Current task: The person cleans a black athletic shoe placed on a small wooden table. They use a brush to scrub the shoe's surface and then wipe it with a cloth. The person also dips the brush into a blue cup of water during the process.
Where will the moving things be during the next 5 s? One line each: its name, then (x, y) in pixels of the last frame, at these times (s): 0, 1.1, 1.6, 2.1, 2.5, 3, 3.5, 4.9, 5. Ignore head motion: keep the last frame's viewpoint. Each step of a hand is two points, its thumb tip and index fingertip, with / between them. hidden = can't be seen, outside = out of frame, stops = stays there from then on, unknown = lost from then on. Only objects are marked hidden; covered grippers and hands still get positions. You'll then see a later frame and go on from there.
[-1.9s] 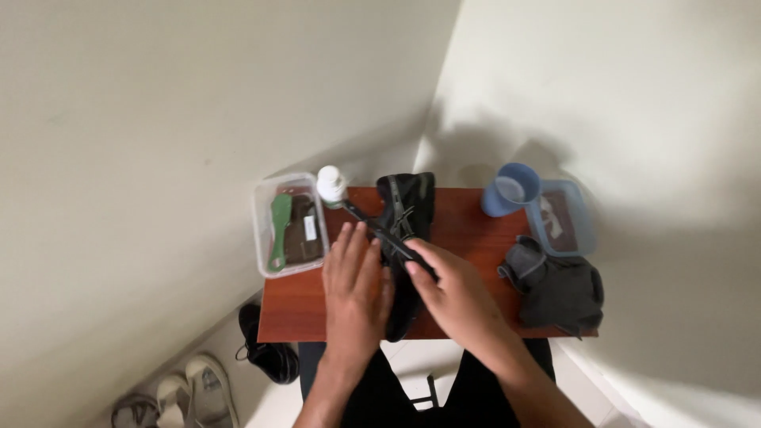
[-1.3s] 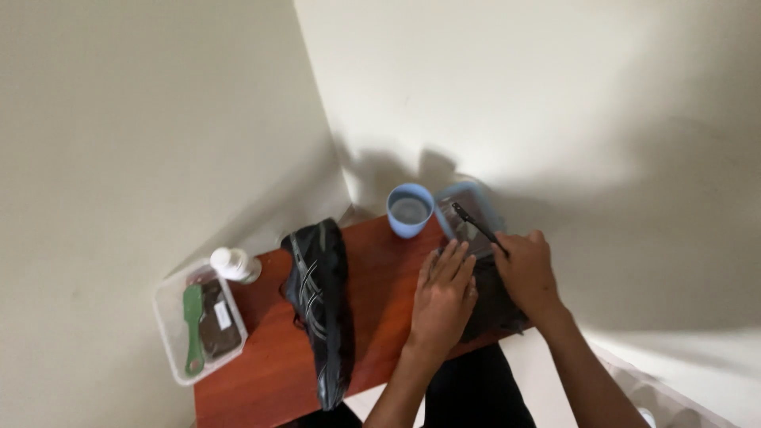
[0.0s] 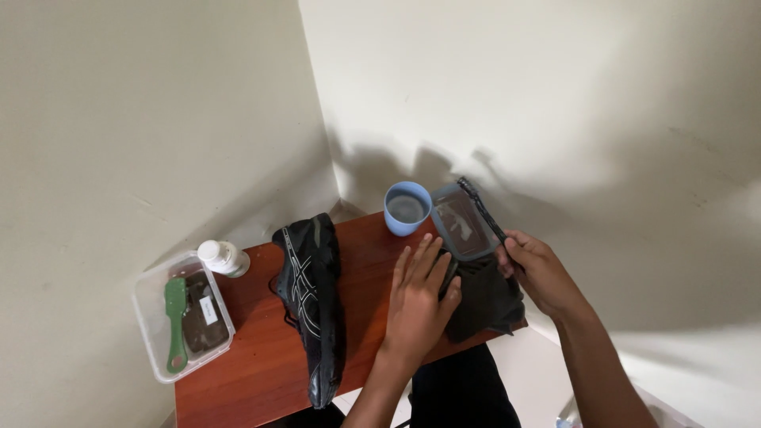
thin black brush: (489, 219) (362, 303) (327, 338) (352, 284) (358, 301) (355, 295) hidden (338, 300) (356, 260)
left hand: (454, 277)/(449, 257) (320, 397)/(300, 361) (324, 397)/(291, 358) (326, 400)/(296, 358) (326, 399)/(297, 359) (324, 392)/(298, 358) (326, 386)/(299, 356) (320, 379)/(289, 352) (328, 384)/(294, 354)
right hand: (504, 239)/(503, 256) (348, 304)/(381, 292) (309, 356)/(339, 325) (334, 292)/(365, 272) (330, 314)/(369, 297) (325, 306)/(357, 289) (303, 339)/(338, 314) (316, 322)/(349, 313) (319, 284)/(355, 274)

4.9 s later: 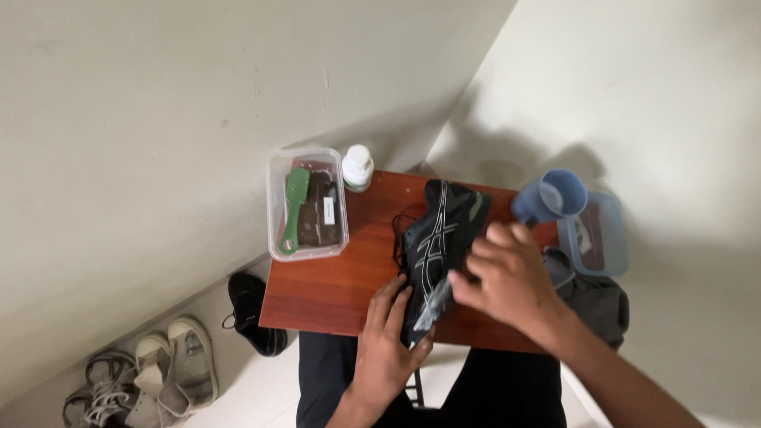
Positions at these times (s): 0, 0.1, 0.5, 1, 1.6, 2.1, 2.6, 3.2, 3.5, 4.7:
thin black brush: (478, 260) (506, 230) (481, 241) (494, 243) (507, 268) (502, 262) (484, 246) (486, 260) (500, 260) (506, 253)
left hand: (431, 325)/(411, 288) (430, 332)/(411, 291) (424, 339)/(418, 290) (423, 343)/(418, 292) stops
right hand: (449, 272)/(481, 277) (459, 236)/(492, 242) (442, 260)/(472, 263) (449, 260)/(477, 259) (459, 272)/(487, 275) (466, 262)/(490, 271) (444, 258)/(470, 268) (461, 252)/(482, 272) (471, 249)/(493, 271) (472, 249)/(488, 263)

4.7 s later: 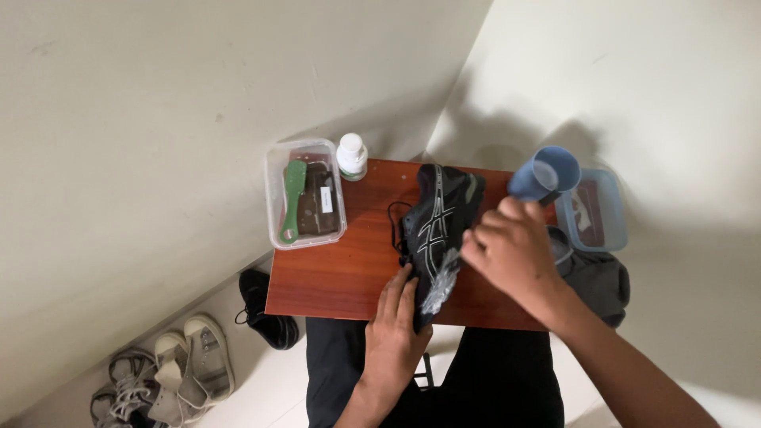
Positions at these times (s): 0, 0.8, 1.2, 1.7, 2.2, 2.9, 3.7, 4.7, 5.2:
black athletic shoe with white stripes: (436, 239) (442, 242) (437, 240) (435, 239) (436, 239) (445, 242) (445, 260) stops
thin black brush: (501, 231) (496, 233) (496, 234) (501, 238) (491, 265) (516, 256) (487, 271) (498, 271) (505, 261)
left hand: (421, 326)/(416, 280) (425, 328)/(426, 284) (423, 327)/(417, 281) (425, 323)/(416, 281) (420, 326)/(415, 281) (428, 328)/(430, 289) (403, 350)/(417, 307) (410, 351)/(411, 303) (412, 348)/(412, 301)
right hand: (466, 228)/(484, 243) (465, 230)/(484, 248) (477, 222)/(492, 248) (483, 222)/(493, 250) (460, 264)/(478, 288) (469, 260)/(484, 278) (456, 267)/(476, 288) (482, 265)/(495, 283) (478, 257)/(496, 283)

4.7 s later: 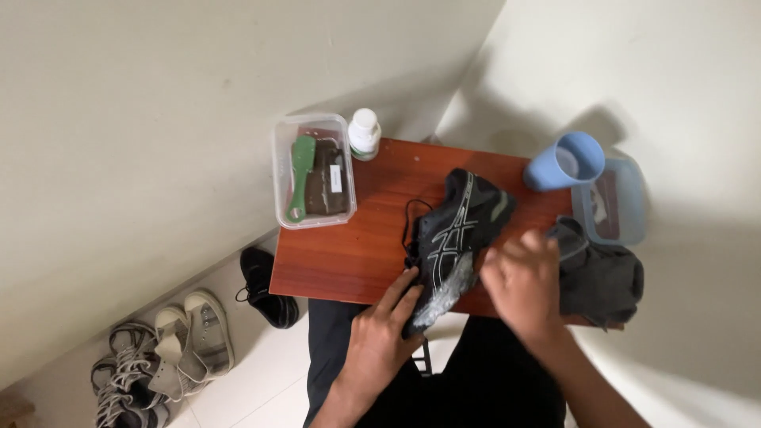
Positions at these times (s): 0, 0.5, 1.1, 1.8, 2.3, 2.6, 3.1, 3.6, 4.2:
thin black brush: (511, 259) (521, 249) (524, 258) (555, 235) (546, 225) (529, 215) (513, 250) (513, 270) (492, 289)
left hand: (416, 337)/(419, 289) (418, 334)/(421, 287) (427, 332)/(427, 284) (426, 330)/(429, 281) (432, 325)/(431, 281) (431, 327)/(430, 281) (431, 327)/(428, 280) (437, 329)/(432, 281) (454, 326)/(432, 282)
right hand: (495, 253)/(507, 272) (493, 244)/(511, 271) (478, 259)/(496, 282) (524, 219)/(538, 248) (516, 211)/(530, 242) (494, 206)/(508, 231) (481, 244)/(500, 266) (478, 271)/(494, 296) (453, 281)/(475, 310)

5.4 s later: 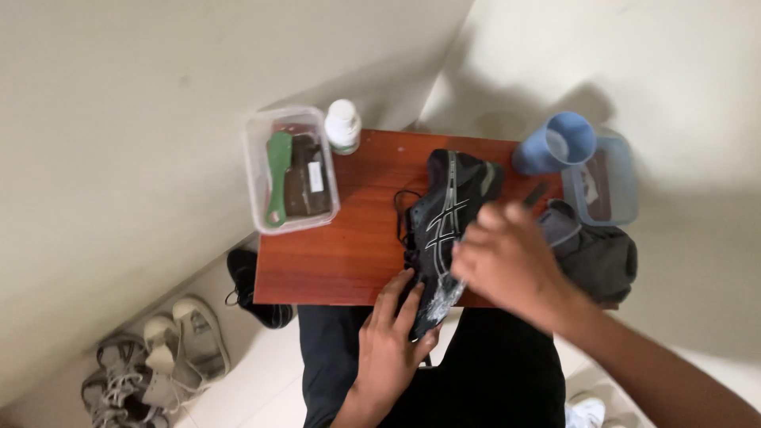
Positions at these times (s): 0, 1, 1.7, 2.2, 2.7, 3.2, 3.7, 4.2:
thin black brush: (496, 234) (516, 232) (500, 275) (524, 244) (491, 260) (516, 236) (515, 226) (487, 265)
left hand: (439, 324)/(421, 284) (439, 318)/(422, 283) (437, 321)/(421, 282) (433, 324)/(420, 285) (452, 314)/(417, 278) (455, 289)/(431, 271) (435, 324)/(415, 276) (436, 326)/(414, 278)
right hand: (451, 246)/(475, 262) (502, 214)/(516, 243) (460, 271)/(479, 293) (496, 237)/(507, 253) (454, 259)/(477, 277) (484, 222)/(507, 246) (461, 227)/(487, 248) (443, 275)/(459, 288)

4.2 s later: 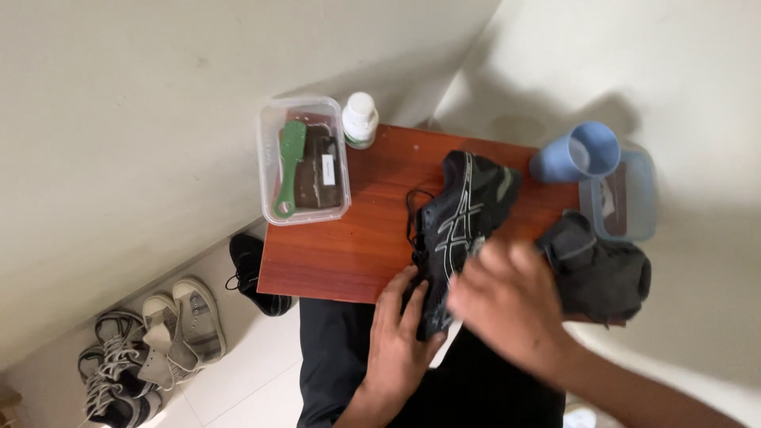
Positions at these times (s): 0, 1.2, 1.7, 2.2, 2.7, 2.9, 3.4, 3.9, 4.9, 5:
thin black brush: (502, 276) (571, 242) (631, 216) (637, 190) (565, 159) (626, 160) stops
dark gray cloth: (597, 273) (597, 273) (597, 273) (597, 273) (597, 273) (597, 273) (601, 273) (588, 287) (568, 275) (570, 270)
left hand: (443, 332)/(425, 283) (561, 334)/(544, 295) (671, 296)/(665, 267) (638, 267)/(641, 239) (607, 289)/(599, 257) (603, 331)/(598, 278) (602, 295)/(569, 255) (546, 259)/(552, 262) (532, 383)/(516, 331) (469, 348)/(422, 279)
right hand: (456, 284)/(472, 298) (593, 239)/(599, 237) (672, 234)/(654, 216) (681, 208)/(669, 186) (613, 169)/(600, 166) (669, 187)/(666, 170) (609, 311)/(637, 284) (616, 313)/(622, 286) (548, 297)/(551, 261) (521, 274)/(519, 231)

